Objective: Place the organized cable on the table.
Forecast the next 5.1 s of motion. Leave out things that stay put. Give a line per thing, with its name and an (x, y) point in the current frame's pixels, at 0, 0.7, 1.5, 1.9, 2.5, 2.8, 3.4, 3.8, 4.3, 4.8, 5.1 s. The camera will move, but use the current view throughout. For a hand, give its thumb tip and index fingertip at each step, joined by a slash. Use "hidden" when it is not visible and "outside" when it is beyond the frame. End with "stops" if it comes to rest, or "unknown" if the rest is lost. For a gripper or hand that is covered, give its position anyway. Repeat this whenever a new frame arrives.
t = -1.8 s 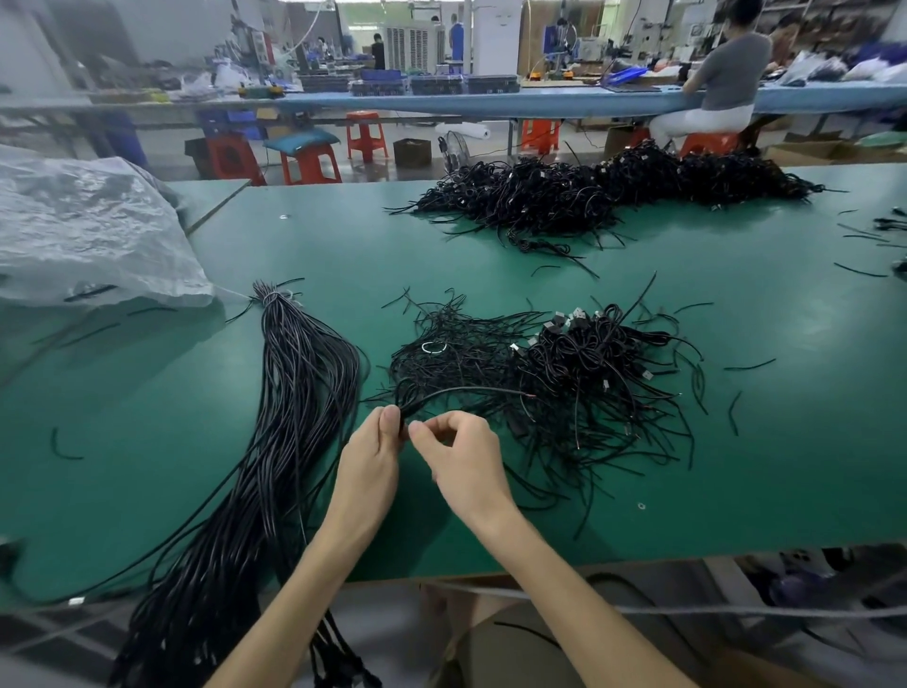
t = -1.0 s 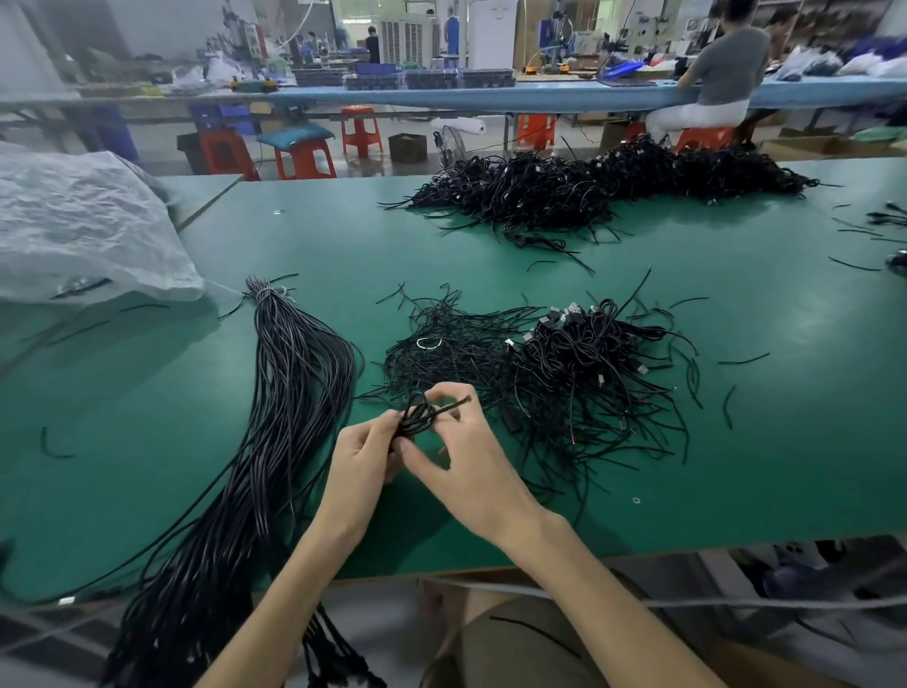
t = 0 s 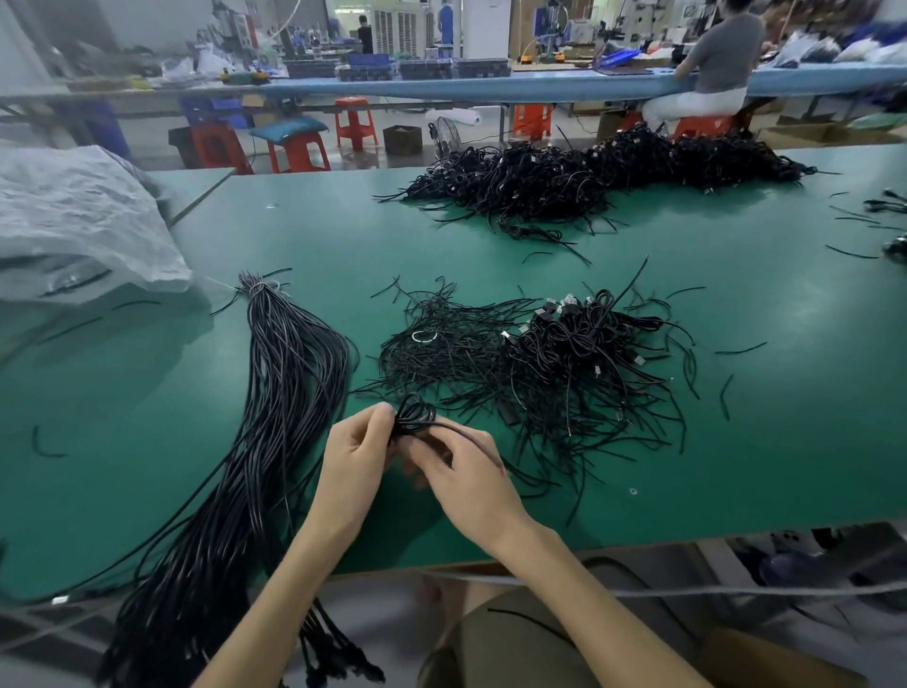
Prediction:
black USB cable: (408, 423) (415, 412) (450, 356) (455, 384) (441, 433) (458, 417) (596, 322) hidden hidden hidden hidden
black USB cable: hidden hidden hidden hidden hidden hidden hidden hidden (352, 427) (394, 467) (410, 429)
left hand: (390, 404)/(382, 449) (398, 400)/(410, 423) (441, 362)/(445, 382) (440, 395)/(464, 375) (442, 405)/(427, 456) (455, 400)/(446, 440) (327, 435)/(287, 426) (306, 419)/(290, 430) (356, 434)/(342, 440) (396, 467)/(377, 487) (367, 457)/(344, 504)
right hand: (408, 438)/(394, 449) (422, 423)/(426, 452) (459, 381)/(459, 402) (475, 403)/(474, 413) (460, 435)/(463, 453) (461, 454)/(466, 401) (584, 337)/(602, 318) (564, 373)/(567, 342) (422, 452)/(411, 411) (396, 476)/(406, 468) (462, 401)/(454, 410)

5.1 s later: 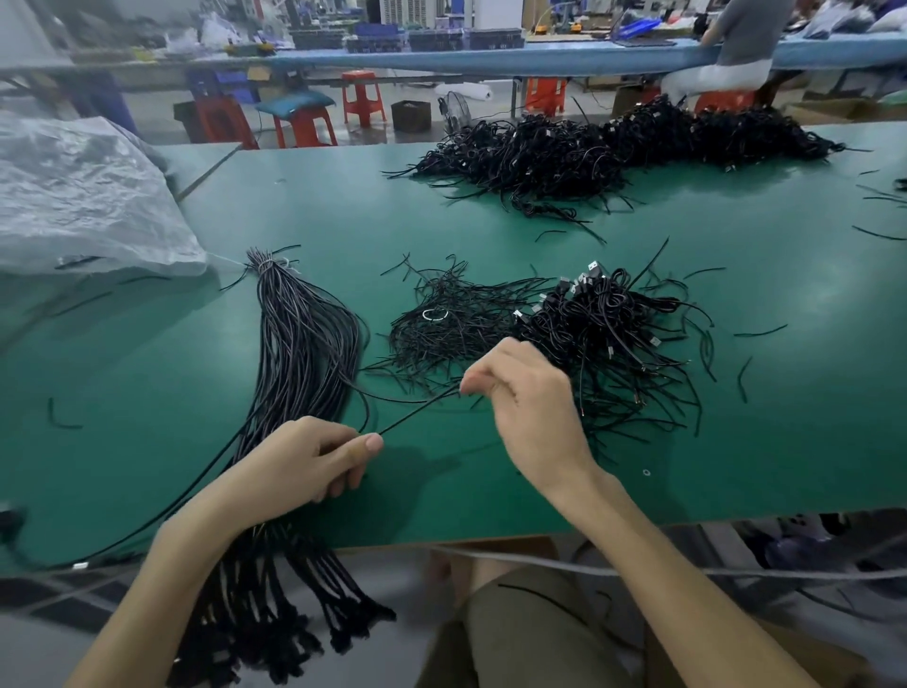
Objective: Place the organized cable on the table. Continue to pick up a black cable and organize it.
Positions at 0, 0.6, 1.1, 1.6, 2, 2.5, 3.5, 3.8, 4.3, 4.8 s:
black USB cable: (422, 406) (413, 438) (433, 419) (392, 410) (448, 363) (440, 382) (482, 425) (459, 381) (486, 438) (411, 405)
left hand: (380, 433)/(356, 479) (393, 446)/(356, 490) (392, 445)/(356, 499) (365, 449)/(341, 488) (339, 443)/(353, 448) (385, 359)/(429, 383) (495, 438)/(481, 498) (451, 377)/(480, 363) (498, 450)/(478, 504) (377, 332)/(409, 341)
right hand: (475, 379)/(467, 387) (423, 447)/(428, 411) (407, 448)/(399, 462) (435, 383)/(421, 401) (503, 357)/(484, 372) (462, 388)/(446, 398) (490, 381)/(516, 443) (492, 360)/(504, 427) (468, 369)/(511, 434) (445, 400)/(475, 467)

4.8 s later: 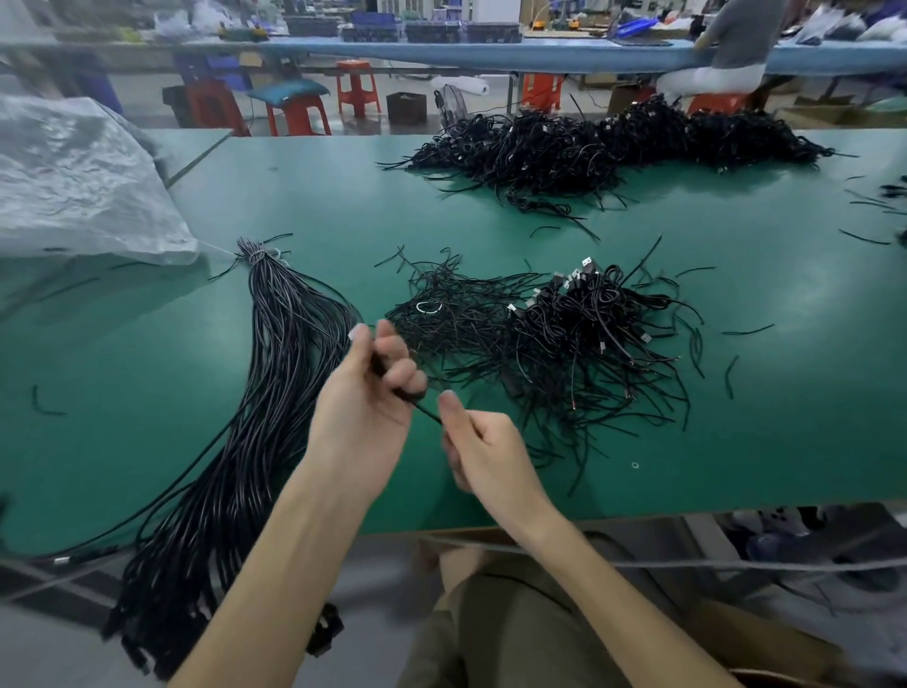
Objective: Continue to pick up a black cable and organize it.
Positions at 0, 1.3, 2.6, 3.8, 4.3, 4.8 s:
black USB cable: (404, 394) (438, 393) (434, 409) (441, 436) (440, 383) (378, 343)
left hand: (372, 321)/(403, 330) (424, 348)/(451, 382) (433, 411)/(449, 422) (441, 413)/(435, 424) (429, 373)/(421, 409) (368, 344)/(386, 378)
right hand: (438, 389)/(467, 457) (417, 404)/(425, 367) (428, 424)/(431, 391) (460, 441)/(463, 451) (450, 404)/(446, 355) (407, 335)/(436, 332)

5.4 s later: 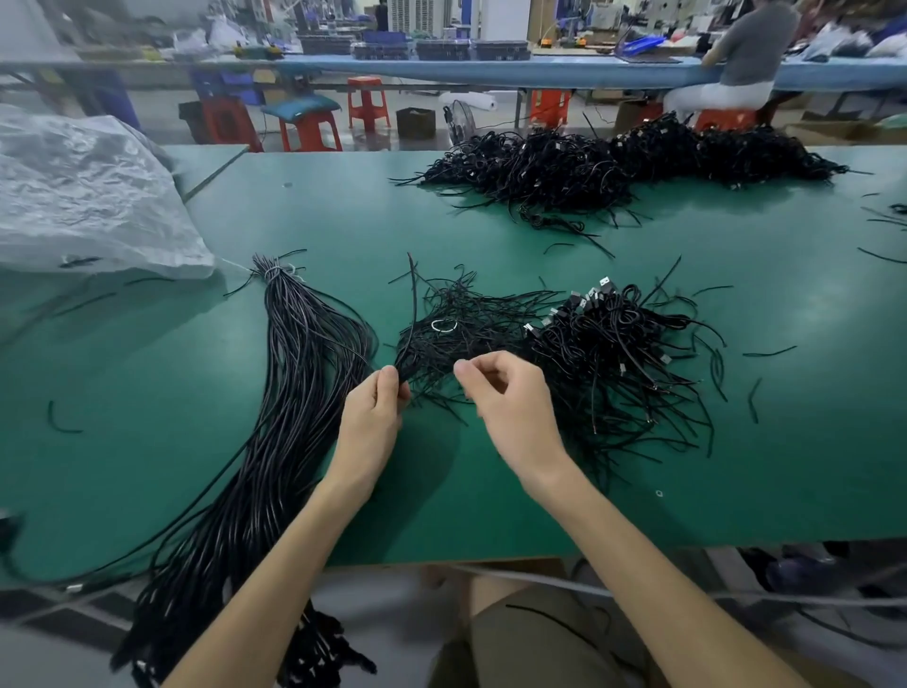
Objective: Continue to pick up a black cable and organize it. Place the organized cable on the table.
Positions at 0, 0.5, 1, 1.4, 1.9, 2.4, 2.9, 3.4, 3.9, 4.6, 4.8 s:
black USB cable: (404, 366) (428, 381) (447, 392) (487, 418) (488, 418) (480, 451) (472, 437) (469, 445) (479, 423) (473, 452) (477, 455)
left hand: (391, 365)/(406, 402) (414, 372)/(414, 410) (431, 376)/(418, 416) (468, 401)/(448, 436) (466, 401)/(458, 448) (485, 414)/(473, 464) (479, 447)/(481, 435) (463, 417)/(470, 454) (488, 463)/(495, 426) (475, 435)/(482, 442) (485, 451)/(479, 413)
right hand: (460, 359)/(460, 375) (435, 381)/(434, 398) (448, 404)/(446, 422) (450, 433)/(467, 377) (481, 433)/(504, 454) (503, 434)/(508, 468) (490, 440)/(496, 471) (487, 438)/(492, 473) (492, 431)/(499, 468) (487, 445)/(501, 488) (495, 445)/(503, 489)

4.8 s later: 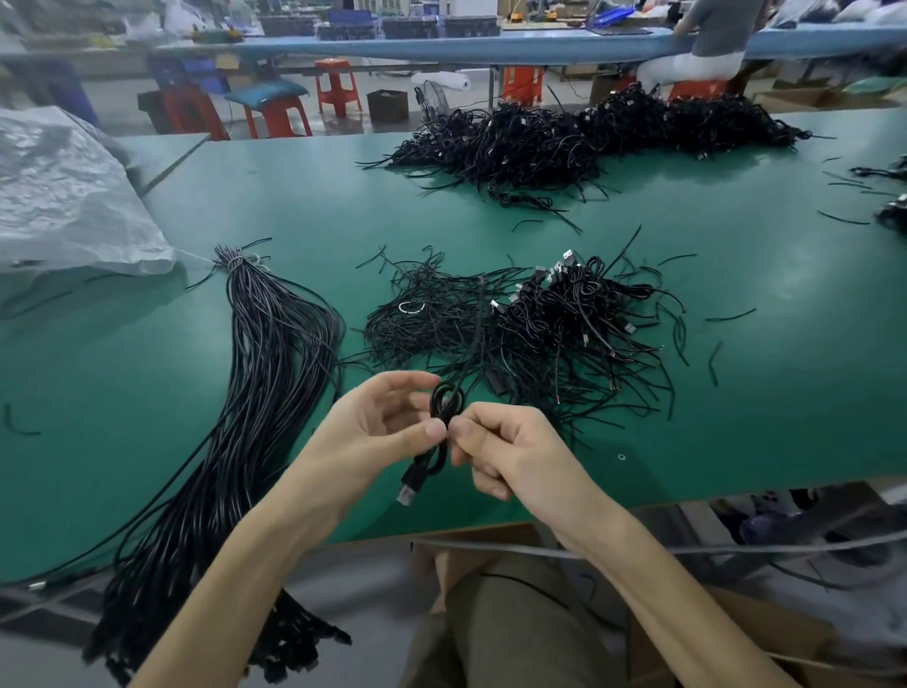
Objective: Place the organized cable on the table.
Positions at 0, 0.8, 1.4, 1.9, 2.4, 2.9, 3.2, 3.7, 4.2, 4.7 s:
black USB cable: (438, 430) (429, 447) (445, 439) (457, 436) (447, 388) (579, 276) hidden hidden hidden hidden
black USB cable: hidden hidden hidden hidden hidden hidden hidden (403, 414) (431, 381) (423, 382)
left hand: (444, 425)/(440, 389) (440, 413)/(438, 431) (453, 425)/(464, 457) (446, 441)/(451, 434) (453, 399)/(440, 390) (344, 403)/(317, 407) (334, 398)/(318, 423) (404, 410)/(392, 433) (364, 407)/(358, 444) (385, 388)/(387, 419)
right hand: (455, 419)/(463, 461) (439, 428)/(455, 465) (458, 418)/(463, 460) (467, 410)/(479, 453) (440, 429)/(459, 394) (545, 308)/(580, 267) (536, 341)/(538, 309) (435, 410)/(403, 404) (513, 349)/(493, 346) (472, 373)/(463, 398)

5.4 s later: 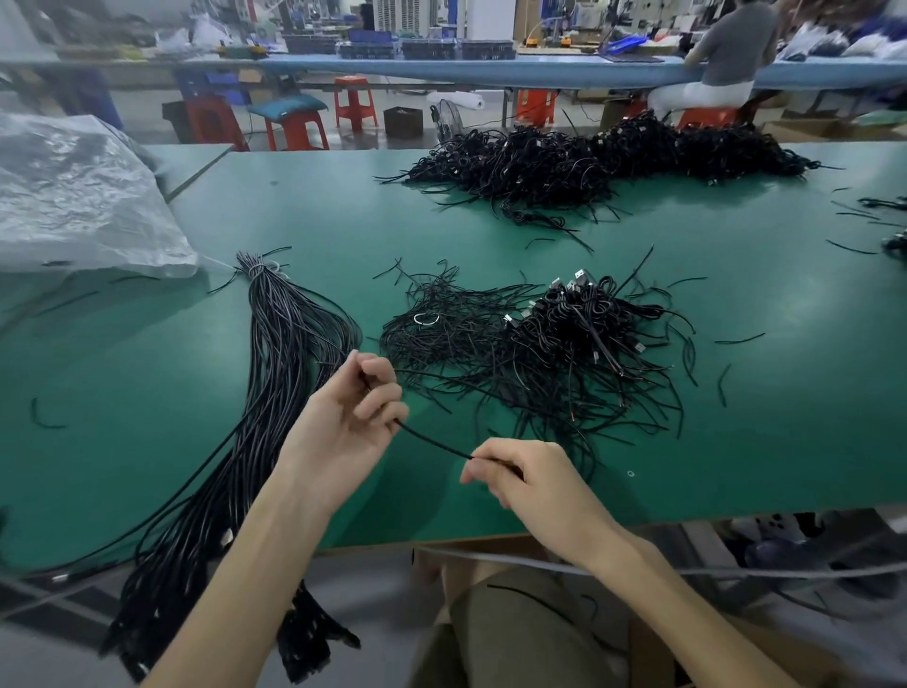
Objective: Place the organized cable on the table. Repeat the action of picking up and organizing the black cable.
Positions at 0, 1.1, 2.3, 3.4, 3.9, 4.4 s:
black USB cable: (429, 440) (433, 397) (422, 402) (441, 424) (444, 430) (437, 426)
left hand: (364, 349)/(369, 360) (418, 350)/(465, 352) (416, 382)/(445, 380) (449, 406)/(460, 435) (457, 436)/(447, 443) (452, 422)/(424, 458)
right hand: (470, 462)/(465, 485) (442, 408)/(462, 463) (451, 376)/(459, 430) (430, 445)/(426, 423) (454, 450)/(460, 453) (484, 429)/(450, 430)

